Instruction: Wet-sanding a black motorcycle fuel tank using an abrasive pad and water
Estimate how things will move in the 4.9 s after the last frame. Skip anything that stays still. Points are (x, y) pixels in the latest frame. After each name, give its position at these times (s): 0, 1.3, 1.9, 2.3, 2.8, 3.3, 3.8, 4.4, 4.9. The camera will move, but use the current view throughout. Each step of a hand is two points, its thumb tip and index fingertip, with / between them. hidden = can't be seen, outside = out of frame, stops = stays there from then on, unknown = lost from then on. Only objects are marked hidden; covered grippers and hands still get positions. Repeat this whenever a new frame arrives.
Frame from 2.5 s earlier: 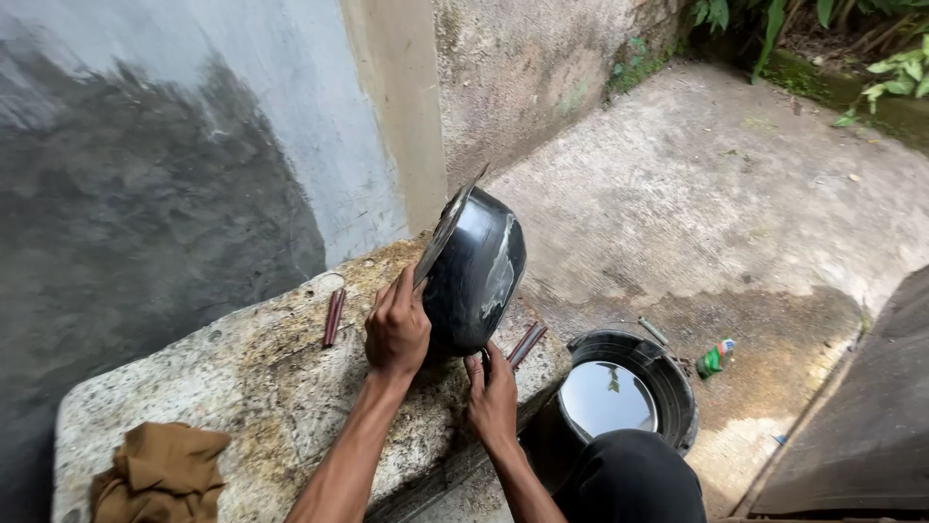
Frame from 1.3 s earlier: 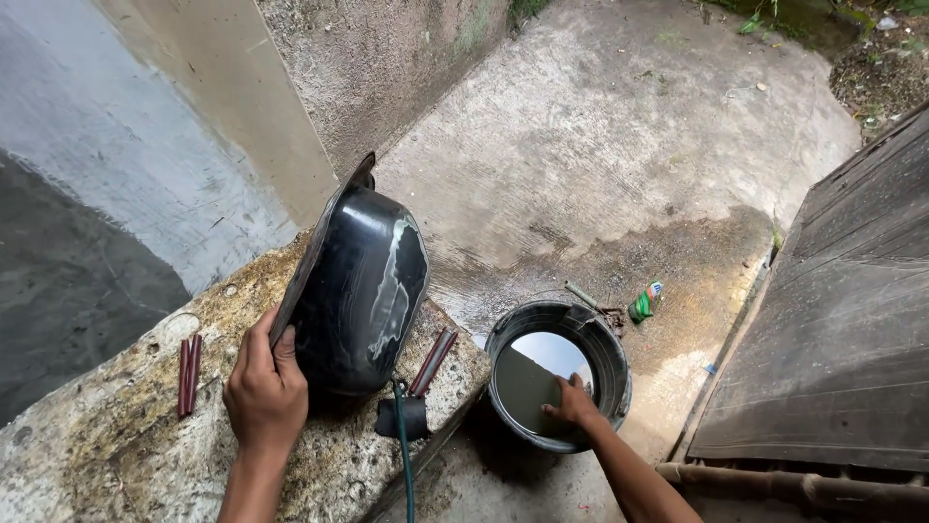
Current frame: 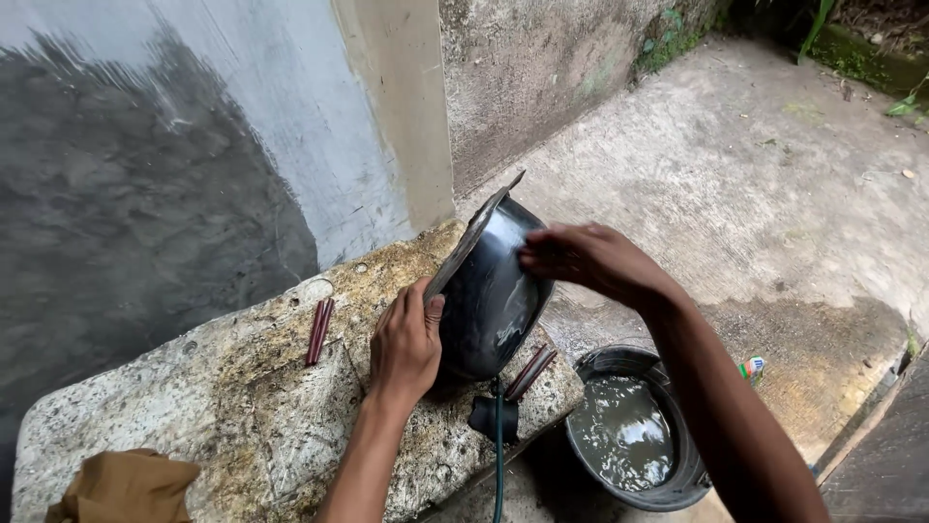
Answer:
right hand: (547, 225)/(527, 240) (601, 255)/(587, 257) (605, 338)/(593, 343) (487, 255)/(486, 228) (514, 211)/(516, 205) (545, 224)/(559, 213) (624, 427)/(613, 427) (486, 292)/(477, 277) (478, 304)/(476, 261)

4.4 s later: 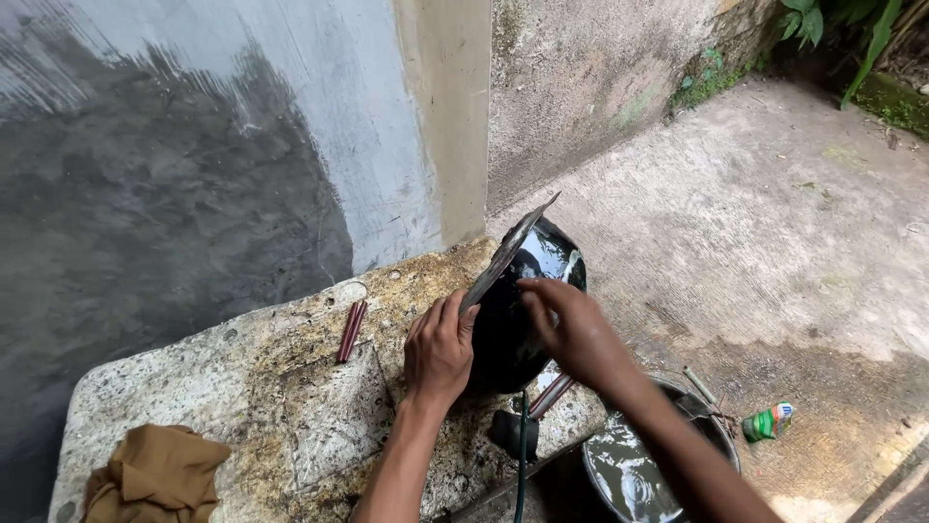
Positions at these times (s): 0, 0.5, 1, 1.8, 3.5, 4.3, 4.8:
right hand: (525, 303)/(516, 286) (514, 313)/(517, 270) (506, 276)/(537, 233) (640, 397)/(637, 394) (645, 445)/(629, 439) (554, 225)/(555, 213) (490, 349)/(476, 312)

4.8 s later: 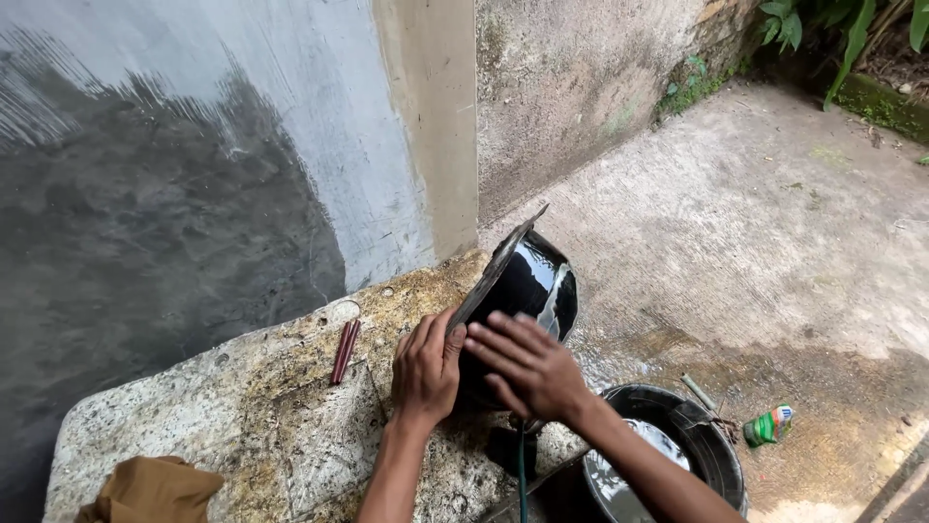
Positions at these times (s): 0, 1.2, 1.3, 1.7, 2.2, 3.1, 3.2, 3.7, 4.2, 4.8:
black motorcycle fuel tank: (517, 305) (500, 305) (479, 311) (379, 343) (380, 357) (373, 400) (365, 402) (341, 454) (318, 472) outside
curled maroon abrasive sheet: (553, 415) (553, 415) (553, 415) (553, 423) (656, 408) (696, 414) (696, 423) (692, 468) (683, 457) (414, 449)
left hand: (457, 329)/(457, 309) (436, 295)/(431, 290) (417, 291)/(411, 288) (301, 338)/(300, 330) (300, 358)/(293, 346) (314, 393)/(310, 369) (311, 398)/(302, 373) (306, 440)/(288, 416) (305, 465)/(290, 431) (320, 501)/(318, 454)
right hand: (485, 370)/(469, 334) (730, 354)/(707, 331) (682, 418)/(689, 397) (577, 420)/(570, 409) (644, 420)/(652, 420) (686, 425)/(678, 426) (669, 472)/(678, 467) (683, 472)/(691, 466) (692, 440)/(685, 452) (450, 440)/(429, 416)

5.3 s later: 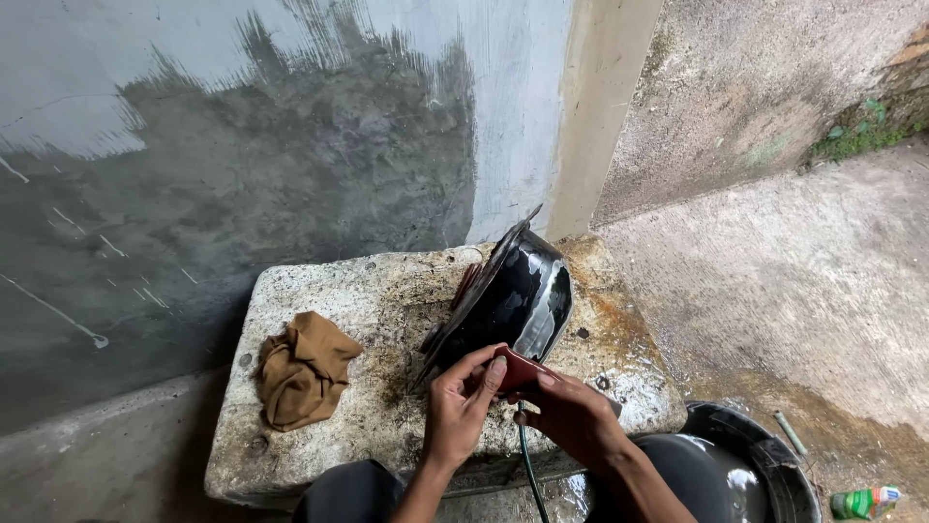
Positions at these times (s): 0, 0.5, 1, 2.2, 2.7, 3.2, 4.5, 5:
black motorcycle fuel tank: (508, 302) (508, 302) (508, 302) (509, 311) (527, 307) (521, 307) stops
curled maroon abrasive sheet: (520, 370) (500, 381) (593, 326) hidden hidden hidden hidden hidden
left hand: (502, 370)/(507, 348) (487, 385)/(486, 359) (467, 358)/(447, 332) (461, 340)/(458, 318) (465, 337)/(457, 312) (466, 336)/(459, 311) (463, 341)/(454, 313) (461, 342)/(454, 317)
right hand: (541, 383)/(506, 368) (510, 386)/(486, 387) (597, 340)/(582, 319) (552, 327)/(567, 291) (516, 397)/(531, 358) (517, 399)/(534, 360) (550, 357)/(565, 323) (548, 346)/(561, 311)

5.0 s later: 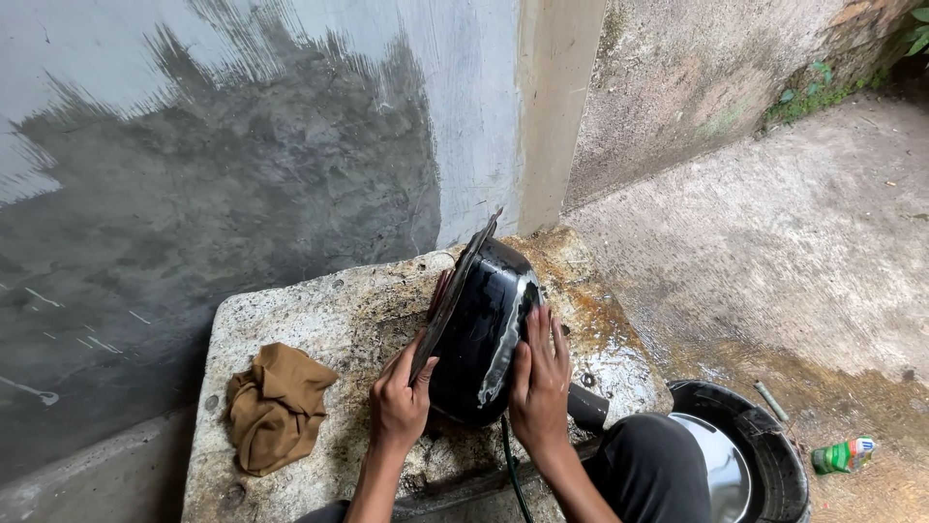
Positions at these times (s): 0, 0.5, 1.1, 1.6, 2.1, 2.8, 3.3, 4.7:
left hand: (431, 358)/(421, 332) (429, 359)/(419, 330) (458, 317)/(435, 302) (465, 307)/(439, 282) (456, 316)/(440, 287) (452, 324)/(439, 294) (445, 334)/(437, 297) (455, 322)/(435, 317)
right hand: (521, 353)/(530, 314) (522, 347)/(531, 309) (501, 393)/(521, 353) (491, 413)/(502, 371) (518, 328)/(528, 292) (489, 372)/(491, 329) (483, 369)/(488, 325) (496, 300)/(504, 264)

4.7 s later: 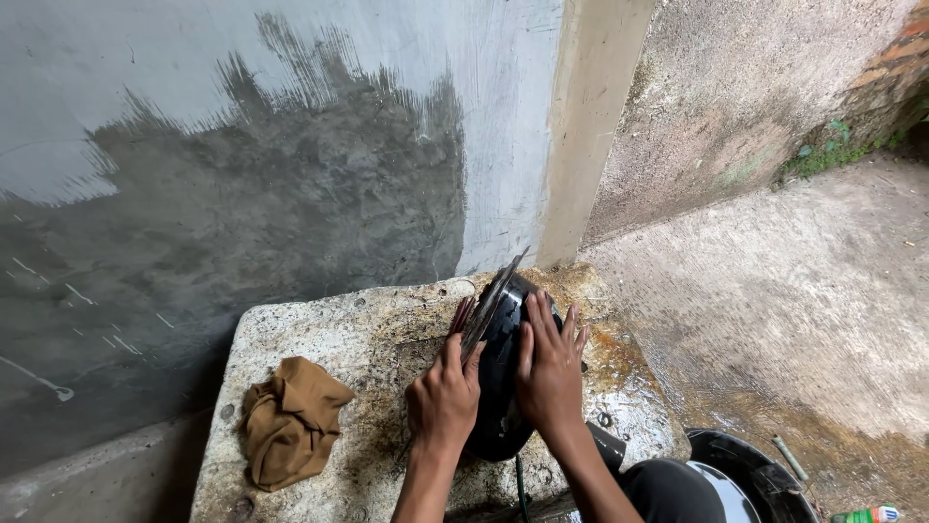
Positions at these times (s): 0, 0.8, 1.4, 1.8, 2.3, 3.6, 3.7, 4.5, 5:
left hand: (479, 350)/(459, 343) (477, 353)/(457, 343) (474, 358)/(455, 345) (472, 362)/(452, 346) (468, 364)/(450, 348) stops
right hand: (523, 331)/(531, 296) (518, 355)/(526, 317) (523, 316)/(531, 284) (521, 338)/(528, 303) (525, 338)/(532, 303) (522, 360)/(530, 320) (519, 366)/(527, 326) (519, 325)/(525, 293) (519, 325)/(526, 292)

